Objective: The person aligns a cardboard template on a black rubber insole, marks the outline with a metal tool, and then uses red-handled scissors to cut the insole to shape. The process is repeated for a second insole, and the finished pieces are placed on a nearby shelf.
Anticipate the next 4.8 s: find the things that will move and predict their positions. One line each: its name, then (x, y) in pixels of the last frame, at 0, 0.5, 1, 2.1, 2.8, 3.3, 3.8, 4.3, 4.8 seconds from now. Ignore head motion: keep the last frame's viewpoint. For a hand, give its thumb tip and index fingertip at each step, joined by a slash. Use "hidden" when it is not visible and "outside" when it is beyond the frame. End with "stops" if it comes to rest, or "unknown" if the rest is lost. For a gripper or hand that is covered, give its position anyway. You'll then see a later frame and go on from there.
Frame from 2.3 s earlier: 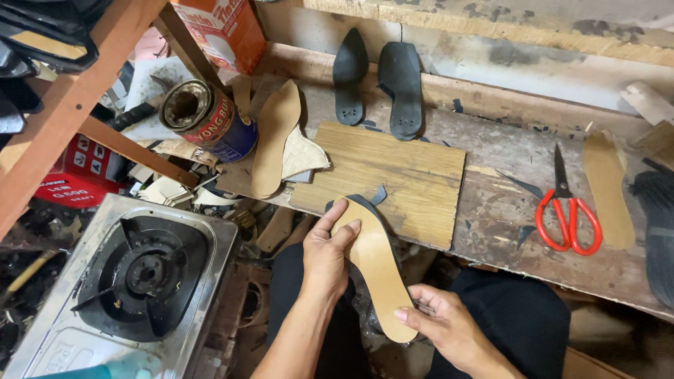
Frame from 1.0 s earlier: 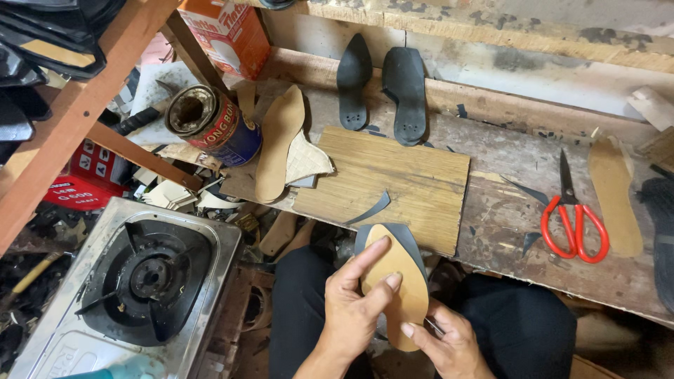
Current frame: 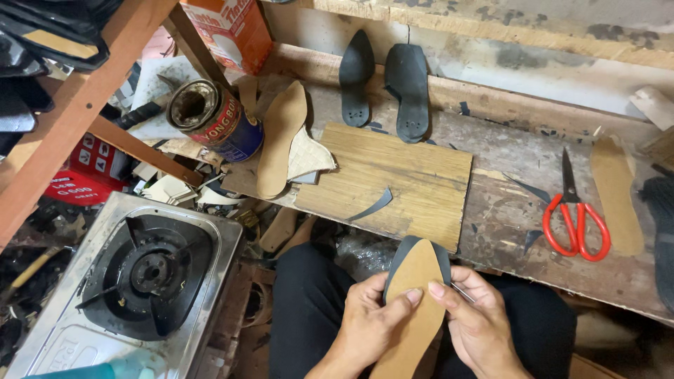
tan cardboard insole template: (412, 307) (411, 307) (413, 302) (407, 277) (391, 292) (389, 292) (393, 292) (398, 281) (398, 274)
black rubber insole: (404, 253) (405, 256) (405, 258) (401, 251) (375, 242) (372, 237) (380, 239) (389, 245) (393, 248)
thin metal marking tool: (463, 293) (429, 294) (440, 268) (428, 286) (440, 252) (426, 268) (447, 285) (415, 286) (434, 269)
left hand: (416, 294)/(422, 286) (415, 294)/(421, 288) (414, 292)/(418, 285) (407, 286)/(410, 274) (391, 277)/(394, 269) (386, 272)/(390, 261) (393, 275)/(398, 268) (394, 282)/(402, 270) (397, 283)/(405, 272)
right hand: (437, 288)/(435, 271) (436, 297)/(434, 282) (447, 276)/(443, 267) (427, 282)/(429, 274) (447, 259)/(446, 248) (434, 295)/(436, 279) (451, 289)/(449, 277) (411, 289)/(414, 275) (422, 275)/(422, 264)

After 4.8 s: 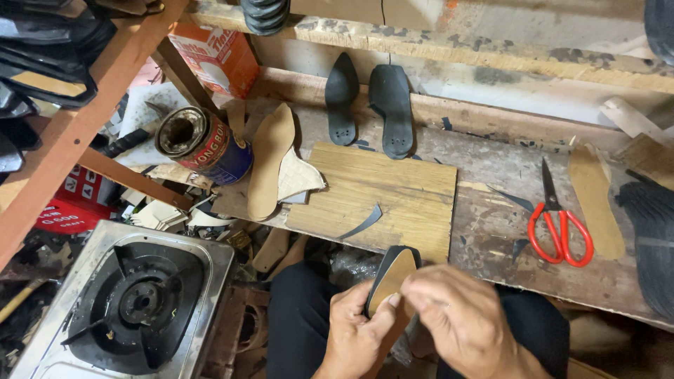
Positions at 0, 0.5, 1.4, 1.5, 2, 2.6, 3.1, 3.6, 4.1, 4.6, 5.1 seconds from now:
tan cardboard insole template: (392, 290) (388, 307) (373, 296) (378, 295) (399, 268) (465, 227) stops
black rubber insole: (385, 263) (371, 257) (381, 240) (384, 241) (374, 300) (376, 289) (369, 268) (375, 269) (380, 274) (384, 279) (385, 283)
thin metal marking tool: (427, 283) (445, 265) (431, 305) (406, 299) (426, 275) (494, 202) (501, 219) stops
red-handled scissors: (555, 218) (555, 218) (555, 218) (555, 218) (555, 218) (555, 218) (552, 211) (558, 219) (417, 314) (421, 320) (423, 320)
left hand: (392, 299)/(398, 287) (386, 294)/(392, 285) (363, 275)/(364, 260) (366, 274)/(367, 259) (369, 279)/(373, 267) (358, 274)/(365, 266) (348, 246)/(354, 240) (352, 246)/(357, 235) (358, 250)/(363, 240) (364, 256)/(369, 247) (368, 256)/(371, 246)
right hand: (414, 291)/(413, 279) (442, 267)/(439, 257) (421, 324)/(420, 300) (389, 337)/(399, 298) (397, 318)/(417, 264) (458, 233)/(484, 200) (541, 240)/(553, 223) (563, 241)/(583, 215) (401, 356)/(417, 342) (406, 357)/(412, 336) (411, 356)/(416, 340)

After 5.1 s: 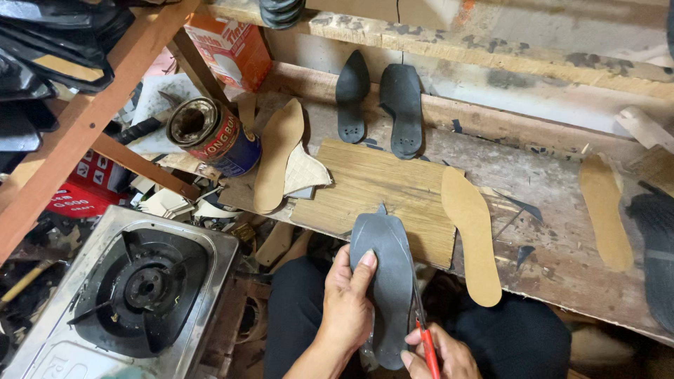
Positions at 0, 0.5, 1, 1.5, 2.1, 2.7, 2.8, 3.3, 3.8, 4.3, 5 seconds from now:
black rubber insole: (386, 282) (386, 281) (384, 287) (384, 287) (385, 289) (389, 288) (388, 288) (387, 298) (386, 306) (388, 316) (388, 318)
red-handled scissors: (422, 321) (425, 325) (421, 327) (424, 333) (421, 327) (425, 316) (427, 318) (427, 324) (427, 333) stops
left hand: (370, 255)/(374, 245) (369, 254)/(374, 243) (370, 261)/(374, 254) (370, 263)/(374, 254) (373, 268)/(378, 258) (380, 255)/(385, 242) (379, 259)/(385, 246) (381, 267)/(388, 254) (381, 273)/(387, 262) (384, 284)/(391, 274) (384, 292)/(392, 283)
right hand: (408, 357)/(414, 341) (411, 360)/(419, 352) (410, 363)/(417, 356) (409, 370)/(422, 369) (406, 363)/(421, 362) (409, 349)/(417, 349) (408, 347)/(417, 349) (409, 354)/(415, 353) (407, 361)/(417, 362) (413, 366)/(422, 367) (412, 362)/(413, 354)

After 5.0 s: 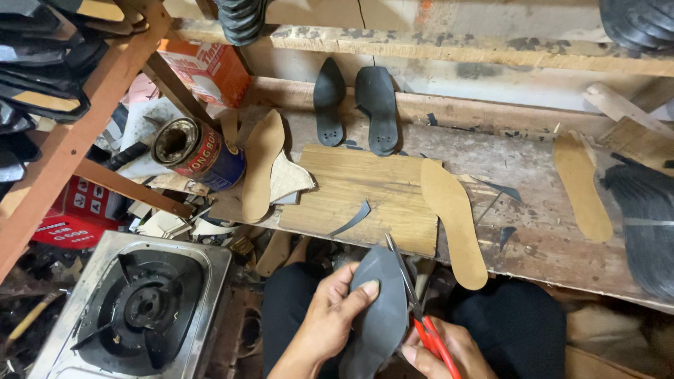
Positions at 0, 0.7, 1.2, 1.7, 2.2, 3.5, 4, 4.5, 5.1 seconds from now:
black rubber insole: (381, 311) (377, 313) (375, 320) (374, 322) (368, 329) (356, 329) (345, 301) (330, 258) (332, 268)
red-handled scissors: (419, 317) (420, 315) (423, 316) (429, 318) (434, 328) (444, 338) (456, 324) (416, 327) (407, 315)
left hand: (375, 285)/(383, 276) (374, 292)/(381, 284) (374, 298)/(383, 288) (375, 302)/(384, 292) (373, 312)/(380, 310) (355, 311)/(368, 310) (311, 294)/(343, 269) (347, 267)/(344, 250) (349, 277)/(349, 260)
right hand: (411, 353)/(412, 345) (416, 356)/(416, 346) (422, 361)/(423, 349) (428, 363)/(430, 349) (440, 371)/(444, 357) (486, 353)/(464, 373) (454, 365)/(455, 363) (405, 361)/(412, 360) (398, 356)/(396, 333)

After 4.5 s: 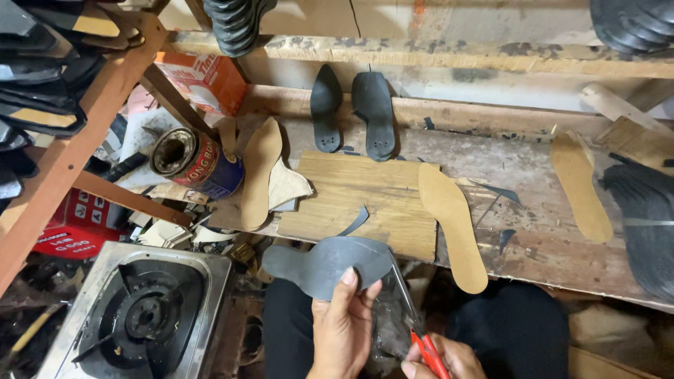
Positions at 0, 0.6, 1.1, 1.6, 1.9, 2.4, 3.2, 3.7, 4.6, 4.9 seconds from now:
black rubber insole: (330, 265) (332, 274) (333, 277) (330, 274) (329, 273) (326, 274) (332, 275) (336, 277) (341, 281) (349, 283)
red-handled scissors: (418, 332) (409, 320) (413, 319) (419, 327) (429, 335) (434, 344) (434, 341) (427, 337) (433, 341) (428, 330)
left hand: (347, 274)/(344, 257) (349, 284)/(349, 266) (353, 285)/(353, 270) (348, 285)/(350, 269) (349, 286)/(350, 266) (350, 289)/(354, 270) (359, 293)/(364, 276) (364, 299)/(369, 279) (367, 309)/(372, 287) (377, 315)/(382, 291)
right hand: (408, 367)/(415, 365) (400, 362)/(398, 338) (403, 360)/(404, 332) (417, 371)/(420, 359) (427, 374)/(434, 366) outside/(444, 374) (435, 362)/(434, 363) (422, 372)/(431, 362) (435, 362)/(438, 359) (426, 364)/(433, 361)

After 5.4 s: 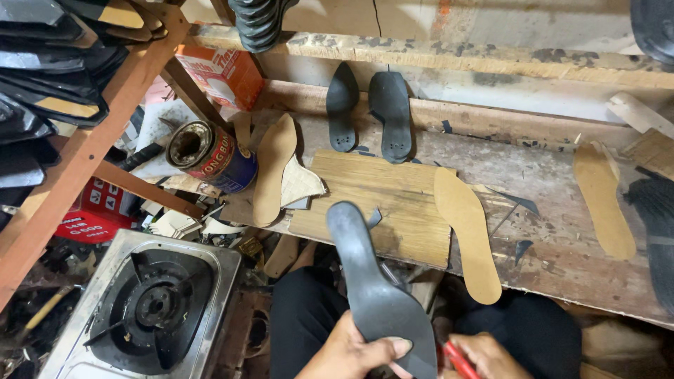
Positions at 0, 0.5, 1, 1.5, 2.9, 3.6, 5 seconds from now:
black rubber insole: (377, 295) (347, 276) (385, 300) (386, 296) (357, 254) (344, 124) (341, 114)
red-handled scissors: (451, 353) (464, 292) (431, 312) (452, 299) (546, 224) (510, 208) (498, 204)
left hand: (399, 341)/(404, 310) (368, 282)/(371, 256) (375, 285)/(352, 240) (373, 282)/(377, 272) (351, 234)/(346, 210) (358, 93)/(331, 83) (377, 186)/(371, 169)
right hand: (437, 370)/(446, 358) (450, 322)/(452, 318) (414, 350)/(421, 334) (432, 331)/(439, 322) (530, 237)/(558, 226) (513, 226)/(527, 217) (506, 231)/(530, 210)

